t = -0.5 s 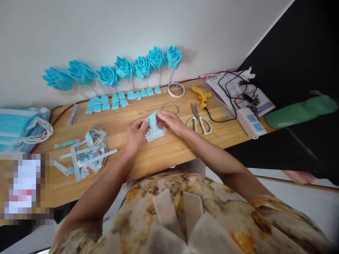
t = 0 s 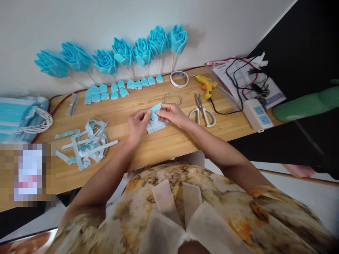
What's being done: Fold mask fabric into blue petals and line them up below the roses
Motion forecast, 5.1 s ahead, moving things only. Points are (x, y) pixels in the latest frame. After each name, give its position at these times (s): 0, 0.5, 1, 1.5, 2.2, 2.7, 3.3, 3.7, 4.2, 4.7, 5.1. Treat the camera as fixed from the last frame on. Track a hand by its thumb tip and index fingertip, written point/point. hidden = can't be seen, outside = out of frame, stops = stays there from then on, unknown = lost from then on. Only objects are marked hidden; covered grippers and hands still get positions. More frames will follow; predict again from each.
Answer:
folded blue mask fabric piece: (155, 111) (155, 110) (155, 111) (149, 110) (143, 106) (152, 113) (157, 124) (164, 130) (170, 133) (167, 128) (163, 125)
thin roll of white tape: (172, 99) (172, 99) (172, 99) (172, 99) (170, 87) (157, 99) (163, 108) (166, 113) (167, 116) (165, 115) (159, 110)
left hand: (153, 110)/(152, 116) (149, 106)/(151, 117) (157, 116)/(154, 121) (151, 110)/(148, 116) (146, 108)/(144, 112) (154, 114)/(156, 113) (164, 125)/(157, 129) (169, 131)/(167, 133) (170, 133)/(167, 136) (166, 130)/(164, 133) (162, 126)/(160, 128)
right hand: (154, 113)/(157, 116) (156, 110)/(162, 113) (156, 115)/(162, 117) (186, 78)/(183, 85) (178, 86)/(180, 89) (165, 95)/(167, 98) (193, 117)/(198, 109) (180, 121)/(174, 113) (175, 122)/(171, 121) (192, 113)/(183, 110) (203, 115)/(206, 108)

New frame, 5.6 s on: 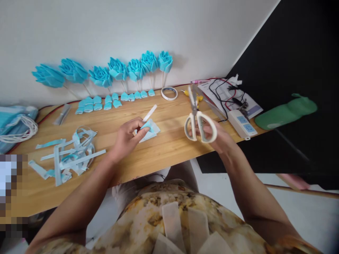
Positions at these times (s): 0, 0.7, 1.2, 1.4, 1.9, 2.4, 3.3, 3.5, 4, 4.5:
folded blue mask fabric piece: (147, 126) (151, 130) (159, 141) (159, 141) (157, 136) (158, 138) (160, 144) (161, 143) (157, 138) (159, 141)
thin roll of white tape: (149, 114) (154, 118) (161, 130) (160, 129) (159, 125) (162, 125) (164, 128) (163, 128) (160, 124) (162, 126)
white-handled scissors: (197, 117) (184, 143) (179, 142) (178, 140) (176, 157) (183, 149) (184, 149) (183, 148) (181, 153) (194, 138)
left hand: (150, 129)/(143, 135) (153, 133)/(147, 139) (161, 142)/(157, 145) (160, 142)/(157, 145) (157, 137)/(153, 142) (159, 140)/(155, 144) (161, 145)/(160, 147) (161, 144)/(158, 147) (158, 139)/(154, 143) (159, 142)/(157, 146)
right hand: (195, 124)/(187, 119) (203, 151)/(172, 144) (194, 142)/(170, 147) (187, 141)/(169, 145) (180, 159)/(164, 157) (196, 147)/(174, 154) (195, 146)/(176, 153) (191, 145)/(174, 152) (201, 160)/(169, 156) (204, 142)/(181, 138)

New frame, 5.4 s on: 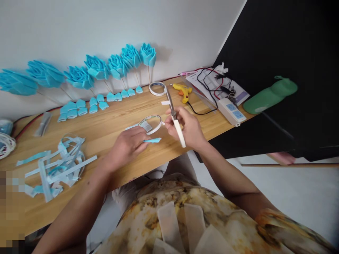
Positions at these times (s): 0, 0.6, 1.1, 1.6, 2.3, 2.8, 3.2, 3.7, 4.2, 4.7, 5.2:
folded blue mask fabric piece: (153, 140) (142, 133) (144, 139) (147, 139) (146, 139) (148, 139) (151, 141) (153, 143) (146, 137) (143, 137) (145, 140)
thin roll of white tape: (151, 125) (144, 118) (147, 123) (149, 125) (147, 125) (150, 124) (151, 125) (153, 127) (148, 122) (144, 121) (146, 124)
white-handled scissors: (175, 120) (183, 120) (167, 138) (170, 133) (170, 136) (178, 119) (171, 118) (173, 119) (184, 108) (176, 141) (172, 134)
left hand: (150, 141)/(150, 144) (144, 134)/(138, 140) (147, 140)/(143, 144) (147, 141)/(146, 144) (148, 140)/(143, 145) (149, 139)/(146, 144) (151, 143)/(150, 146) (151, 143)/(150, 147) (146, 138)/(144, 143) (143, 139)/(139, 144) (144, 143)/(143, 146)
right hand: (164, 126)/(164, 115) (189, 121)/(171, 122) (180, 131)/(157, 147) (180, 119)/(160, 140) (177, 133)/(156, 149) (165, 130)/(168, 116) (160, 124)/(162, 113) (163, 126)/(164, 114) (184, 111)/(172, 108) (191, 130)/(164, 153) (183, 119)/(160, 144)

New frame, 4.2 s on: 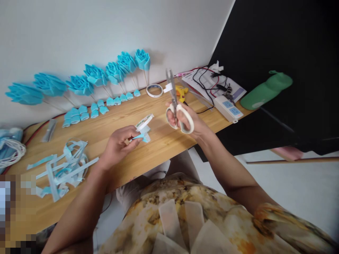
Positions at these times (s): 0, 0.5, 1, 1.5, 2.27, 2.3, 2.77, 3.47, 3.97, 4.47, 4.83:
folded blue mask fabric piece: (142, 137) (140, 137) (142, 140) (142, 142) (136, 135) (142, 134) (162, 100) (133, 112) (174, 160) (173, 161) (169, 161)
thin roll of white tape: (145, 123) (141, 123) (143, 125) (142, 127) (143, 124) (143, 123) (157, 90) (165, 104) stops
white-handled scissors: (176, 108) (170, 139) (167, 133) (168, 130) (161, 152) (158, 163) (213, 122) (174, 129) (166, 132) stops
left hand: (143, 138)/(141, 143) (140, 139)/(137, 144) (141, 142)/(140, 146) (142, 142)/(138, 147) (143, 138)/(139, 141) (143, 137)/(138, 140) (162, 103)/(156, 109) (134, 113)/(133, 119) (170, 161)/(169, 163) (168, 160)/(169, 163) (166, 159)/(164, 163)
right hand: (176, 111)/(167, 108) (183, 128)/(159, 151) (176, 118)/(155, 143) (177, 116)/(161, 138) (166, 153)/(149, 162) (165, 160)/(148, 164) (231, 122)/(208, 121) (178, 126)/(182, 135) (175, 129)/(172, 126) (175, 128)/(176, 130) (176, 127)/(176, 128)

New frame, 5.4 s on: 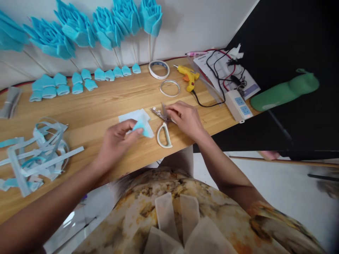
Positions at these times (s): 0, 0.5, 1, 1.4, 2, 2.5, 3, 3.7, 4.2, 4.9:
folded blue mask fabric piece: (142, 128) (129, 118) (132, 120) (131, 121) (134, 123) (130, 120) (131, 120) (131, 122) (134, 125) (132, 125)
left hand: (144, 129)/(140, 136) (132, 120)/(128, 129) (134, 121)/(129, 130) (133, 122)/(128, 130) (136, 126)/(130, 130) (136, 124)/(128, 134) (138, 126)/(131, 133) (138, 126)/(134, 133) (141, 130)/(134, 136) (139, 126)/(136, 132)
right hand: (169, 111)/(164, 112) (162, 112)/(160, 115) (163, 107)/(160, 111) (152, 120)/(145, 107) (148, 138)/(138, 140) (145, 138)/(131, 135) (143, 135)/(134, 132) (145, 137)/(136, 132) (148, 139)/(137, 131) (143, 138)/(132, 126)

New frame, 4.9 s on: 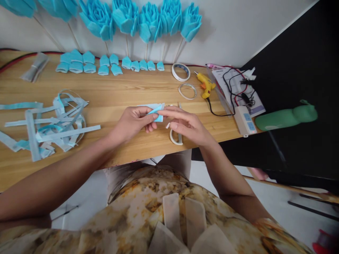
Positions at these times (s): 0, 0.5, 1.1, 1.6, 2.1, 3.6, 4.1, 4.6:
folded blue mask fabric piece: (157, 114) (157, 117) (157, 117) stops
left hand: (164, 115)/(157, 122) (164, 117)/(155, 123) (165, 119)/(156, 124) (165, 121)/(157, 124) (164, 120)/(156, 124) (169, 124)/(158, 127) (168, 122)/(157, 127) (167, 117)/(158, 125)
right hand: (167, 127)/(156, 114) (165, 134)/(155, 117) (172, 130)/(157, 115) (169, 139)/(159, 119) (171, 140)/(160, 122) (175, 147)/(160, 122) (176, 149)/(161, 113) (169, 148)/(157, 115)

